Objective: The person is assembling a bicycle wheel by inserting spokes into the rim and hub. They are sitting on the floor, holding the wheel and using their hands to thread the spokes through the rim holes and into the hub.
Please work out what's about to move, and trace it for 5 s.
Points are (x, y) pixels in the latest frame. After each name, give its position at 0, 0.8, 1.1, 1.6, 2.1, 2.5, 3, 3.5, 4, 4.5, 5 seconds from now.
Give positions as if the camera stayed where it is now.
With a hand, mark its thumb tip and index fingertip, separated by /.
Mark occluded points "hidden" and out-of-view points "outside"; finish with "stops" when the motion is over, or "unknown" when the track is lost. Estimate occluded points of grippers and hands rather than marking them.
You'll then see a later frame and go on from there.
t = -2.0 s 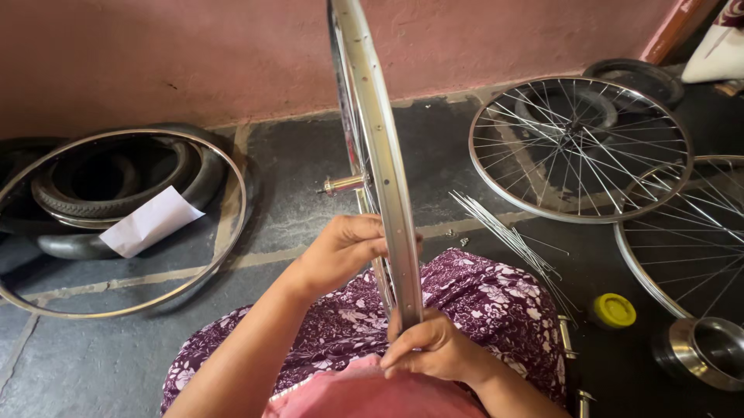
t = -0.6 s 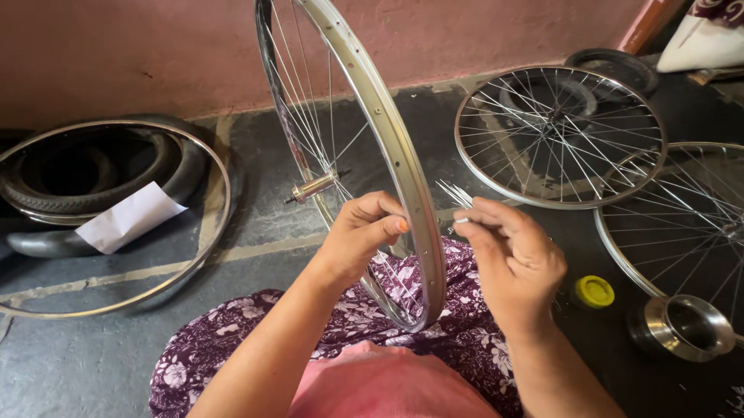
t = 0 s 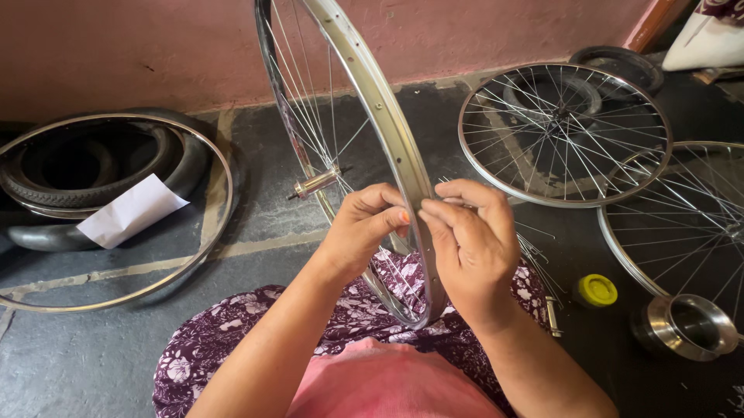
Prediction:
partly laced silver bicycle wheel: (343, 172) (345, 177) (343, 174) (340, 174) (342, 186) (340, 190) (340, 190) (340, 192) (348, 172) (342, 178) (346, 180)
left hand: (407, 214)/(410, 213) (407, 208)/(415, 202) (401, 206)/(409, 203) (399, 218)/(405, 194) (406, 233)/(420, 212) (407, 237)/(424, 218) (399, 234)/(415, 222) (388, 238)/(393, 241) (381, 220)/(382, 199) (385, 215)/(399, 212) (389, 224)/(401, 220)
right hand: (426, 210)/(429, 199) (428, 211)/(425, 198) (421, 211)/(422, 201) (424, 225)/(415, 211) (432, 243)/(422, 231) (431, 246)/(421, 235) (429, 246)/(415, 231) (432, 265)/(421, 246) (423, 247)/(410, 220) (415, 252)/(436, 215) (417, 255)/(438, 220)

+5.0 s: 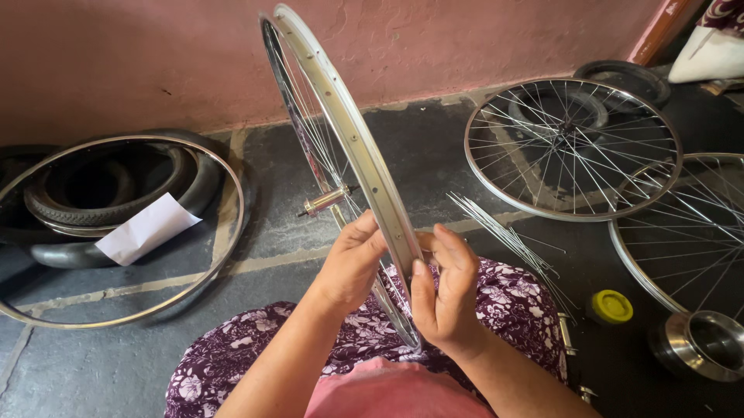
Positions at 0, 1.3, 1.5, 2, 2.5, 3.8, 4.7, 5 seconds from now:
partly laced silver bicycle wheel: (346, 190) (292, 160) (295, 162) (282, 170) (344, 197) (338, 186) (339, 175) (345, 192)
left hand: (390, 234)/(402, 231) (198, 99)/(193, 58) (236, 83)/(219, 45) (173, 176)/(150, 151) (277, 264)/(264, 251) (240, 251)/(258, 257) (237, 244)/(255, 248) (250, 244)/(265, 250)
right hand: (418, 266)/(438, 229) (354, 289)/(358, 270) (350, 275)/(341, 297) (388, 222)/(380, 231) (440, 200)/(446, 195) (441, 188)/(440, 203) (449, 179)/(445, 193) (446, 188)/(448, 204)

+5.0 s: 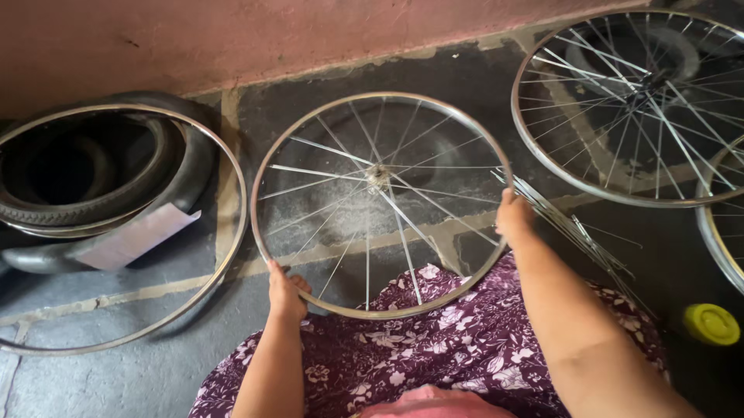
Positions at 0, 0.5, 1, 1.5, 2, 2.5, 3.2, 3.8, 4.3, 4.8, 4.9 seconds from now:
partly laced silver bicycle wheel: (379, 188) (381, 180) (385, 182) (384, 178) (388, 185) (388, 182) (444, 185) (417, 248) (435, 208) (454, 213) (442, 210)
left hand: (267, 257)/(285, 261) (268, 257)/(285, 259) (276, 256)/(292, 260) (270, 256)/(287, 257) (274, 257)/(292, 258) (289, 257)/(294, 262) (370, 323)/(374, 331) (334, 313)/(352, 312) outside (383, 6)/outside (344, 26)/outside
right hand: (507, 180)/(505, 198) (514, 175)/(506, 195) (518, 179)/(513, 197) (515, 174)/(512, 192) (514, 180)/(513, 200) (510, 182)/(516, 196) outside outside (672, 112)/(696, 67) (499, 103)/(512, 98) (533, 106)/(516, 105)

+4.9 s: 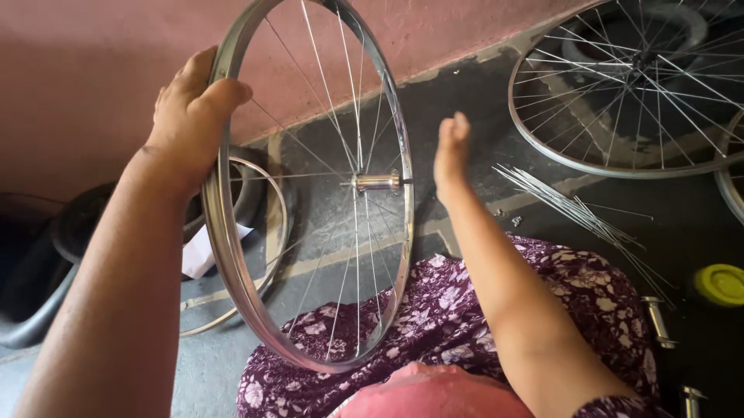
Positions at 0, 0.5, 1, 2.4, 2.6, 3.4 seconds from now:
partly laced silver bicycle wheel: (343, 182) (343, 180) (328, 184) (327, 186) (333, 184) (335, 188)
left hand: (240, 89)/(220, 47) (249, 80)/(227, 42) (217, 92)/(214, 69) (223, 98)/(206, 58) (233, 102)/(228, 58) (240, 112)/(242, 62)
right hand: (439, 106)/(440, 107) (407, 167)/(409, 174) (417, 156)/(421, 159) (379, 84)/(384, 67) outside outside

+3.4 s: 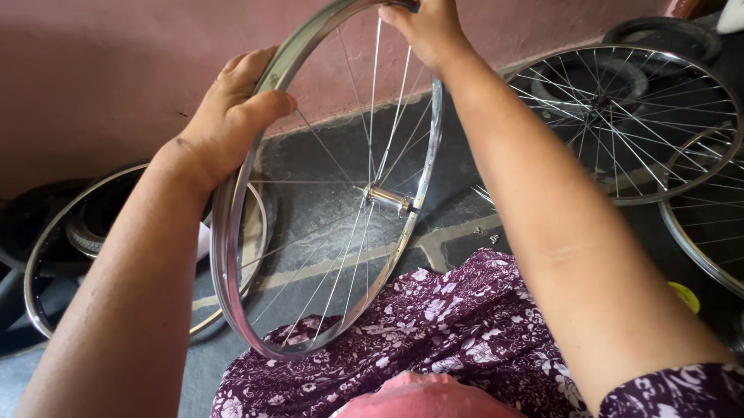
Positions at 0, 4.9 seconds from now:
right hand: (373, 11)/outside (390, 26)/(383, 17)

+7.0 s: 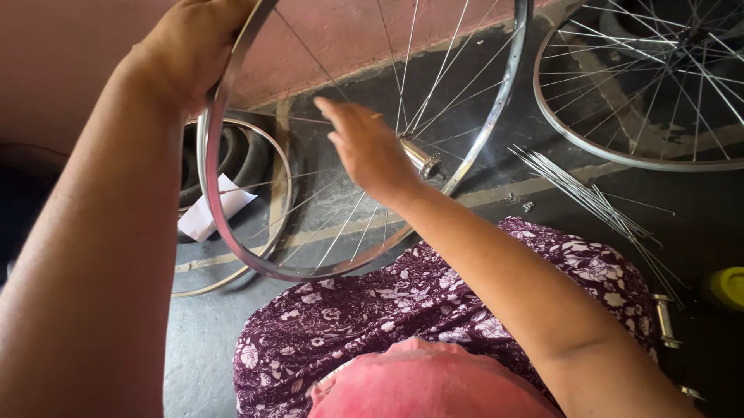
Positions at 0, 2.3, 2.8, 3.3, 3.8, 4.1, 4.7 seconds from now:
partly laced silver bicycle wheel: (381, 130) hidden hidden (360, 143) (345, 138) (333, 141) (346, 133)
right hand: (337, 133)/(325, 103) (442, 234)/(436, 222) (444, 266)/(439, 263) (441, 269)/(434, 265) stops

